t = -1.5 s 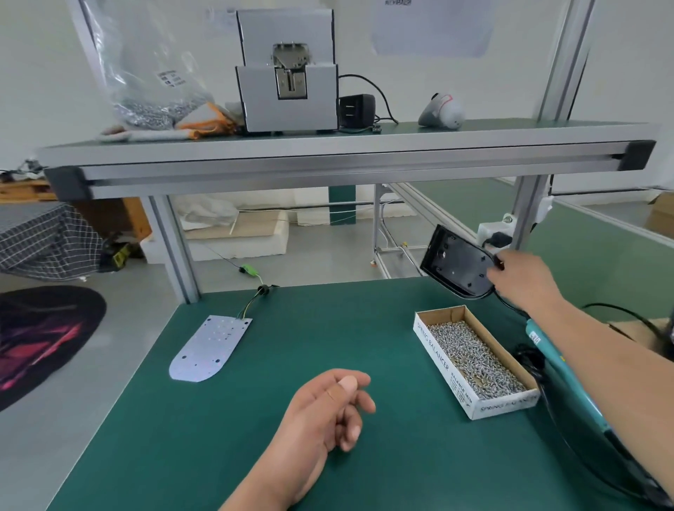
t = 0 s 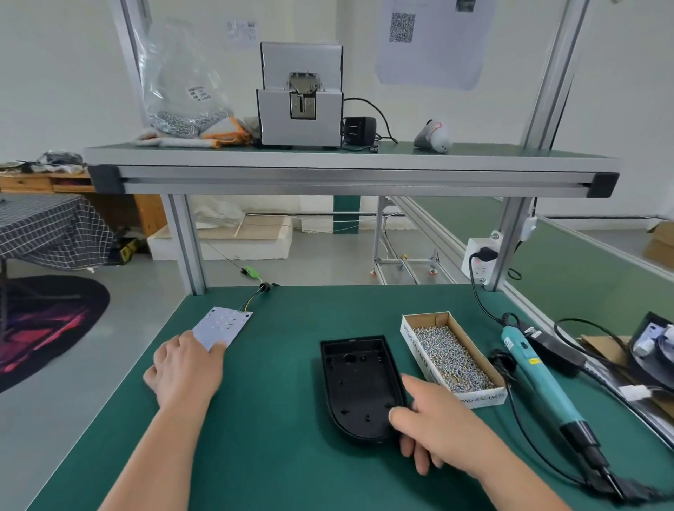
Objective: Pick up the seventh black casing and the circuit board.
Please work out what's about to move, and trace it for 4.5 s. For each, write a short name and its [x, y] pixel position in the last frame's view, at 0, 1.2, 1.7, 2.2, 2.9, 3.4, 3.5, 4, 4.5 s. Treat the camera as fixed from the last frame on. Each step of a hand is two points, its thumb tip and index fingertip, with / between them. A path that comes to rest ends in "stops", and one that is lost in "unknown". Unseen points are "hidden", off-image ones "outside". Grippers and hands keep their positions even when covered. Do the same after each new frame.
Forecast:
black plastic casing: [363, 387] [362, 390] [394, 399] [394, 399] [394, 399] [394, 399] [394, 399] [394, 399] [402, 398]
white LED circuit board with cable: [218, 331] [274, 346] [259, 393] [287, 324] [245, 305] [288, 337] [299, 338] [344, 358] [343, 347]
left hand: [215, 342]/[188, 343] [251, 362]/[267, 341] [256, 372]/[268, 366] [274, 314]/[294, 309] [244, 308]/[247, 309] [277, 334]/[291, 338] [290, 337]/[302, 338] [333, 363]/[344, 352] [333, 349]/[344, 337]
right hand: [397, 414]/[382, 402] [392, 371]/[403, 342] [359, 331]/[340, 288] [315, 320]/[320, 347] [369, 320]/[364, 314] [432, 289]/[436, 294] [447, 284]/[439, 293] [400, 351]/[395, 355] [392, 340]/[391, 344]

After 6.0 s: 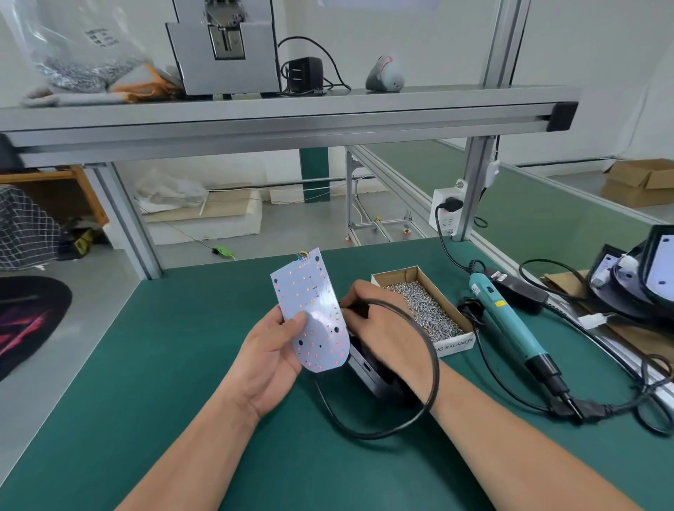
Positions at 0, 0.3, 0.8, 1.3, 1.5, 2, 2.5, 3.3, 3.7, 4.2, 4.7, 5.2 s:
black plastic casing: [374, 369] [370, 365] [363, 353] [359, 353] [366, 363] [359, 351] [370, 362] [343, 353] [330, 352] [356, 310] [344, 327] [352, 314]
white LED circuit board with cable: [312, 312] [304, 310] [294, 309] [295, 308] [306, 311] [298, 307] [311, 310] [352, 307] [350, 307] [386, 279] [370, 291] [385, 281]
left hand: [303, 313]/[315, 299] [299, 315]/[315, 305] [291, 310]/[309, 306] [294, 310]/[308, 305] [303, 310]/[318, 299] [293, 310]/[310, 294] [303, 309]/[310, 294] [305, 302]/[320, 302] [265, 284]/[311, 290] [262, 307]/[245, 342] [244, 281]/[252, 307] [307, 332]/[311, 336]
right hand: [342, 313]/[346, 313] [336, 315]/[340, 313] [345, 300]/[347, 299] [340, 312]/[338, 310] [336, 313]/[336, 312] [376, 292]/[356, 282] [347, 314]/[343, 320] [366, 299]/[351, 298] [364, 300]/[347, 302] [399, 278]/[387, 272] [383, 287]/[369, 287] [398, 280]/[384, 271]

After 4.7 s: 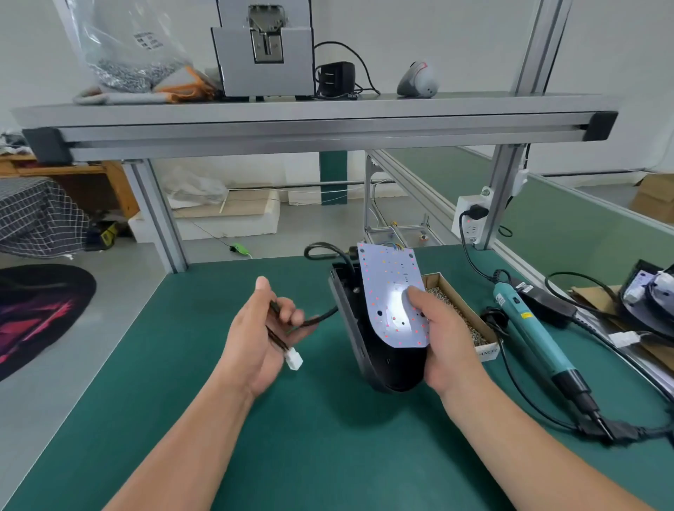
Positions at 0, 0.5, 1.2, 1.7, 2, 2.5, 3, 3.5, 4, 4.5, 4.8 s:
black plastic casing: [371, 329] [379, 317] [365, 334] [354, 349] [341, 342] [323, 334] [325, 338] [316, 337] [317, 331] [317, 325] [323, 326]
white LED circuit board with cable: [394, 295] [409, 286] [395, 301] [380, 316] [373, 317] [373, 345] [373, 379] [373, 381] [372, 386] stops
left hand: [270, 279]/[277, 305] [328, 332]/[332, 337] [285, 288]/[279, 308] [334, 336]/[340, 332] [317, 321]/[328, 321] [292, 309]/[306, 312] [299, 312]/[308, 324] [288, 319]/[305, 311] [279, 289]/[299, 296] [286, 300]/[305, 301] [294, 306]/[311, 295]
right hand: [406, 292]/[393, 291] [423, 286]/[408, 276] [407, 296]/[393, 292] [393, 309]/[382, 307] [386, 316]/[373, 316] [390, 332]/[372, 297] [323, 289]/[327, 264] [313, 296]/[312, 282] [309, 294]/[301, 286] [308, 302]/[294, 291] [314, 301]/[303, 301]

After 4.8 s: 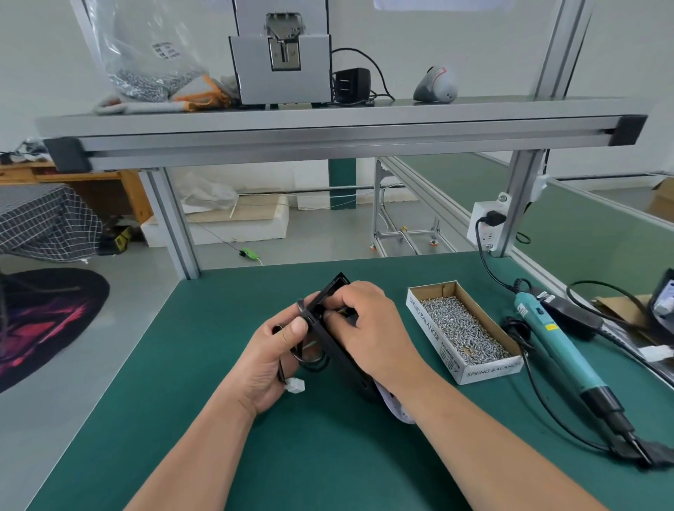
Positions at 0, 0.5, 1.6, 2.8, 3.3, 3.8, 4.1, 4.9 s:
black plastic casing: [339, 337] [336, 336] [341, 341] [338, 336] [360, 330] [359, 305] [334, 309] [367, 331]
white LED circuit board with cable: [394, 404] [398, 402] [423, 346] [387, 349] [400, 335] [392, 320] [370, 328] [368, 324]
left hand: [310, 317]/[326, 304] [315, 318]/[328, 301] [312, 315]/[326, 301] [294, 297]/[326, 304] [310, 304]/[309, 311] [265, 304]/[271, 300] [306, 327]/[325, 326] [337, 337]/[344, 324]
right hand: [330, 311]/[319, 311] [332, 309]/[319, 305] [325, 309]/[320, 319] [382, 315]/[402, 327] [399, 301]/[399, 312] [400, 294]/[392, 298] [382, 303]/[386, 312] [387, 294]/[380, 301]

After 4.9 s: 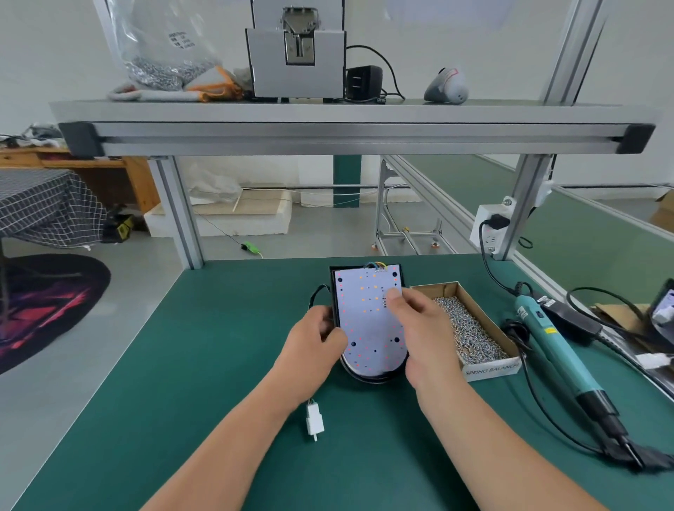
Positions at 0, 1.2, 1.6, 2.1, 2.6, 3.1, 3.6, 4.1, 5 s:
black plastic casing: [369, 327] [362, 340] [362, 344] [360, 341] [357, 339] [376, 335] [365, 348] [359, 365] [383, 378]
white LED circuit board with cable: [370, 319] [362, 340] [362, 346] [358, 344] [356, 340] [375, 337] [363, 351] [359, 368] [398, 372]
left hand: [339, 331]/[346, 318] [344, 322]/[350, 315] [349, 325]/[356, 317] [347, 320]/[349, 318] [341, 319]/[348, 316] [319, 328]/[329, 313] [316, 345]/[321, 338] [305, 342]/[319, 325] [347, 329]/[340, 302]
right hand: [389, 291]/[382, 297] [387, 303]/[377, 280] [378, 321]/[364, 308] [389, 308]/[374, 290] [372, 311]/[372, 300] [383, 320]/[376, 316] [373, 325]/[367, 321] [373, 332]/[378, 323] [498, 290]/[500, 297]

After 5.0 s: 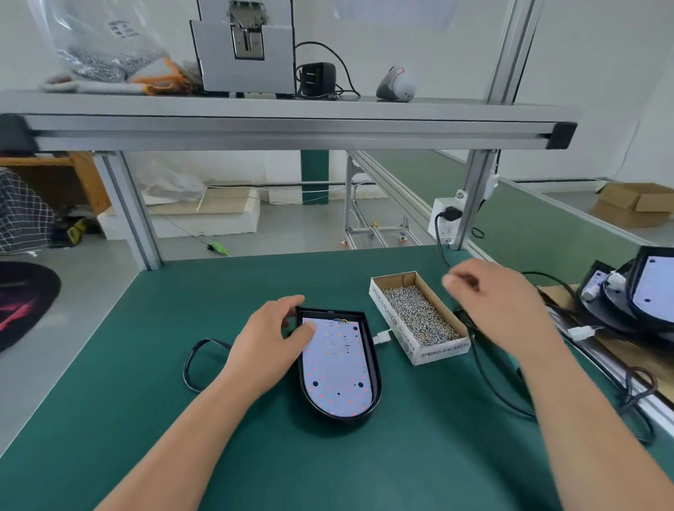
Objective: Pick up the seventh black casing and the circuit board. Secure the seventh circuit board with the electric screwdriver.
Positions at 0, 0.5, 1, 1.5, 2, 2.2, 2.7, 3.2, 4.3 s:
black plastic casing: [338, 363] [351, 356] stops
teal electric screwdriver: [523, 374] [510, 326] [520, 307] [519, 307] [515, 309] [514, 309] [506, 314] [447, 278] [448, 283]
left hand: [309, 321]/[302, 296] [317, 308]/[317, 288] [420, 315]/[417, 326] [445, 332]/[445, 330] [439, 329]/[438, 328] [430, 314]/[436, 322] [367, 283]/[375, 281] [336, 327]/[339, 325] [345, 347]/[344, 342]
right hand: [446, 276]/[449, 282] [491, 332]/[499, 327] [500, 291]/[490, 296] [497, 293]/[485, 295] [493, 296]/[483, 297] [495, 295]/[484, 295] [489, 286]/[479, 299] [421, 255]/[415, 252] [440, 250]/[438, 257]

